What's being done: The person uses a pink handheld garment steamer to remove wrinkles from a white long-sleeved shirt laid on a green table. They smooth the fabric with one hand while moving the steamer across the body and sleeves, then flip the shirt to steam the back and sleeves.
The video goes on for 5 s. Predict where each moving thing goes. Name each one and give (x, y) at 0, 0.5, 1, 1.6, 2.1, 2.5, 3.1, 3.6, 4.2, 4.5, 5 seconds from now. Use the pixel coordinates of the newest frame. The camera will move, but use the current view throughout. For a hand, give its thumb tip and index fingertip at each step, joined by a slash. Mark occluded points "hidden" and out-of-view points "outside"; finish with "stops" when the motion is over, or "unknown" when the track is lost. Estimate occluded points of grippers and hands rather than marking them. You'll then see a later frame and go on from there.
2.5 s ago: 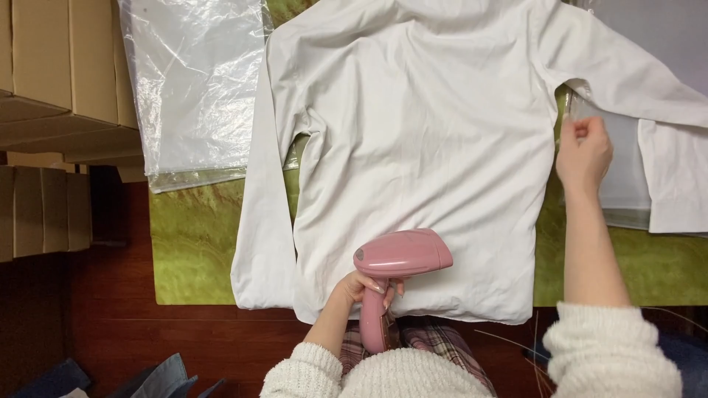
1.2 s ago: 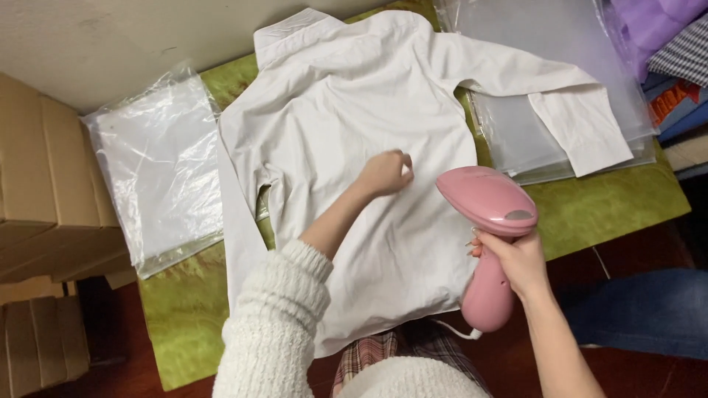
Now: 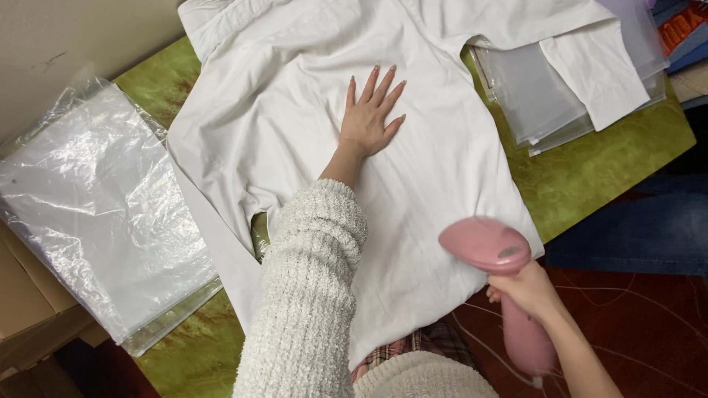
pink handheld garment steamer: (504, 276) (446, 186) (512, 309) (477, 212) (527, 314) (502, 233) (533, 298) (493, 213) (555, 298) (499, 206) (526, 264)
white long-sleeved shirt: (354, 160) (354, 160) (354, 160) (354, 160) (354, 160) (354, 160) (362, 159) (359, 154) (357, 155) (362, 148) (362, 148)
left hand: (404, 116)/(405, 81) (408, 119)/(405, 80) (409, 117)/(406, 80) (407, 117)/(405, 79) (407, 113)/(405, 76) (402, 105)/(400, 67) (393, 91)/(390, 53) (388, 79)/(384, 41) (386, 74)/(382, 36) stops
right hand: (490, 282)/(486, 279) (442, 192)/(436, 201) (497, 314)/(495, 312) (473, 220)/(474, 229) (516, 323)/(512, 328) (498, 251)/(494, 253) (520, 307)/(520, 313) (490, 225)/(487, 234) (549, 307)/(551, 321) (495, 224)/(490, 224) (513, 271)/(515, 282)

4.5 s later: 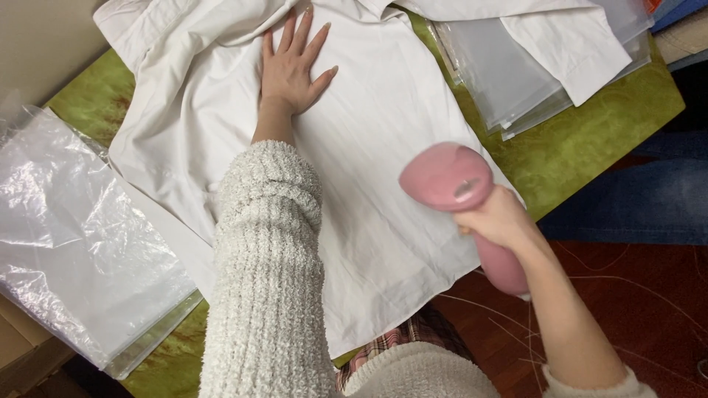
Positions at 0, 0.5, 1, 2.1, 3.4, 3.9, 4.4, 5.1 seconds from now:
pink handheld garment steamer: (467, 206) (501, 261) (499, 188) (528, 222) (512, 202) (560, 274) (524, 217) (580, 272)
left hand: (336, 68)/(328, 24) (335, 66)/(327, 24) (355, 68)/(352, 31) (394, 73)/(397, 36) (396, 65)/(396, 27) (396, 63)/(395, 25) (452, 121)/(449, 80) (464, 150)/(462, 115)
right hand: (464, 226)/(459, 225) (489, 269)/(490, 281) (485, 200)/(481, 197) (514, 224)/(513, 229) (504, 212)/(499, 218) (550, 282)/(549, 292) (511, 227)/(518, 238) (564, 273)/(566, 283)

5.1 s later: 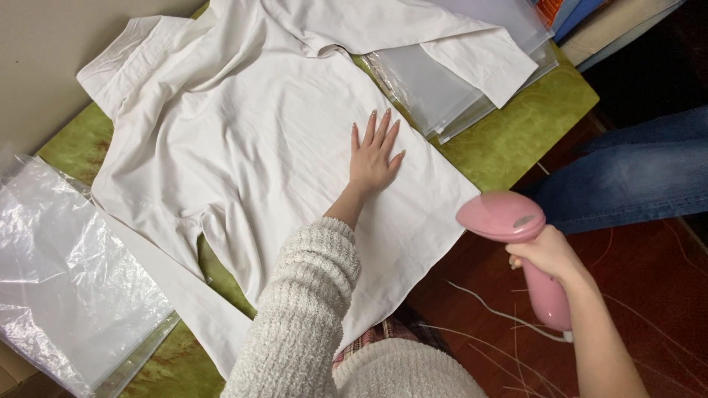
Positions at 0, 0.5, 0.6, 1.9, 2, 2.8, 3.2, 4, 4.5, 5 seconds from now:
pink handheld garment steamer: (520, 247) (481, 222) (498, 237) (513, 271) (498, 251) (518, 255) (493, 239) (467, 230) (509, 271) (468, 245)
left hand: (403, 152)/(398, 122) (416, 163)/(404, 134) stops
right hand: (506, 249)/(511, 259) (468, 226)/(469, 232) (483, 240)/(485, 248) (495, 275)/(504, 285) (480, 257)/(490, 267) (500, 258)/(505, 267) (481, 244)/(479, 245) (454, 238)/(457, 234) (499, 278)/(499, 282) (458, 253)/(458, 255)

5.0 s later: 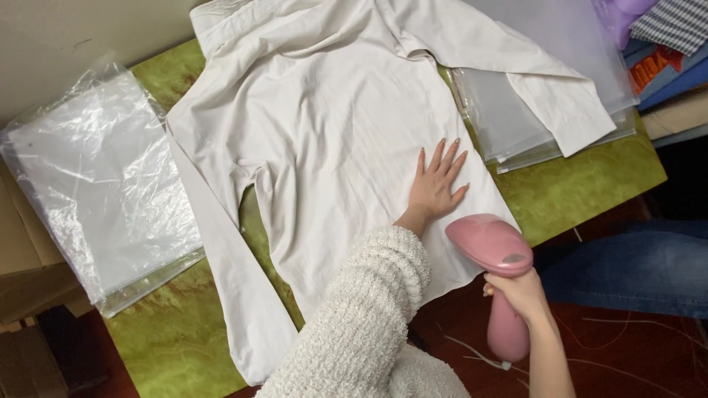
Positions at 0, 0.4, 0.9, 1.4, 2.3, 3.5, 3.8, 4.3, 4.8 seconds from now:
pink handheld garment steamer: (498, 275) (521, 299) (503, 288) (430, 345) (377, 347) (319, 322) (285, 307) (250, 296) (245, 288)
white long-sleeved shirt: (346, 149) (346, 149) (346, 149) (346, 149) (346, 149) (372, 124) (354, 130) (342, 133) (322, 142)
left hand: (468, 184)/(467, 153) (468, 181)/(466, 147) (441, 268)/(432, 244) (453, 380)/(433, 343) (399, 361)/(374, 349) (335, 330)/(327, 331) (305, 318)/(292, 321) (269, 314)/(257, 320) (262, 310)/(248, 323)
right hand: (486, 280)/(485, 283) (511, 308)/(507, 308) (483, 297)/(490, 292) (438, 356)/(411, 321) (441, 203)/(432, 191) (415, 53)/(430, 45) (214, 99)/(213, 88) (181, 132)/(180, 135) (134, 118)/(135, 121)

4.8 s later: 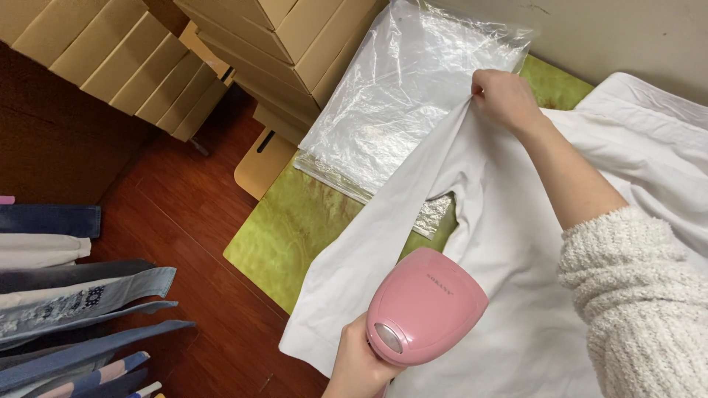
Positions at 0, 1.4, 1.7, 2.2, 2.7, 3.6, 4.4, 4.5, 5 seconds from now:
pink handheld garment steamer: (418, 318) (428, 289) (432, 287) (436, 293) (444, 297) (577, 242) (568, 241) (559, 255) (519, 317)
left hand: (410, 353)/(389, 342) (423, 320)/(403, 313) (428, 316)/(412, 309) (431, 324)/(417, 310) (436, 335)/(429, 336) (602, 240)/(570, 228) (592, 235)/(557, 233) (580, 255)/(550, 250) (539, 318)/(513, 306)
right hand: (484, 96)/(479, 96) (558, 87)/(568, 76) (468, 142)/(471, 121) (436, 159)/(440, 128) (486, 144)/(489, 123) (593, 157)/(599, 130) (594, 156)/(604, 127) stops

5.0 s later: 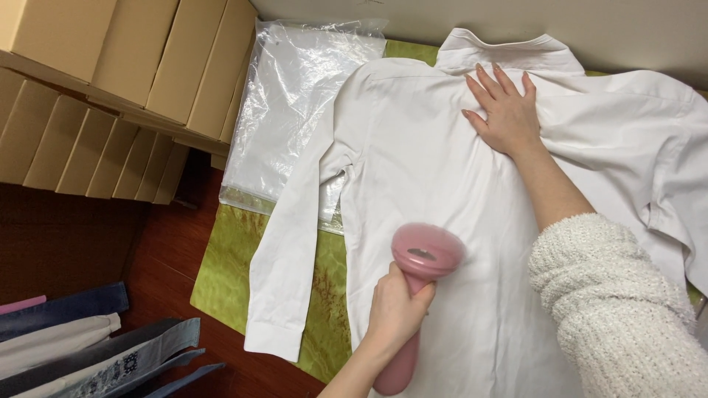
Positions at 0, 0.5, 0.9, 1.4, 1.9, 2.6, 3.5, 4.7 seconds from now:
pink handheld garment steamer: (415, 287) (461, 227) (411, 307) (416, 188) (381, 267) (367, 192) (358, 249) (358, 247)
left hand: (428, 285)/(412, 278) (475, 222)/(453, 224) (420, 311)/(402, 302) (429, 175)/(411, 182) (390, 265)/(374, 259) (375, 178)/(360, 181) (367, 250)/(353, 244) (366, 249)/(351, 245)
right hand: (466, 110)/(469, 78) (467, 112)/(471, 78) (465, 111)/(469, 78) (467, 111)/(471, 77) (465, 109)/(470, 78) (379, 122)/(377, 98) (377, 119)/(375, 90) (376, 117)/(376, 88)

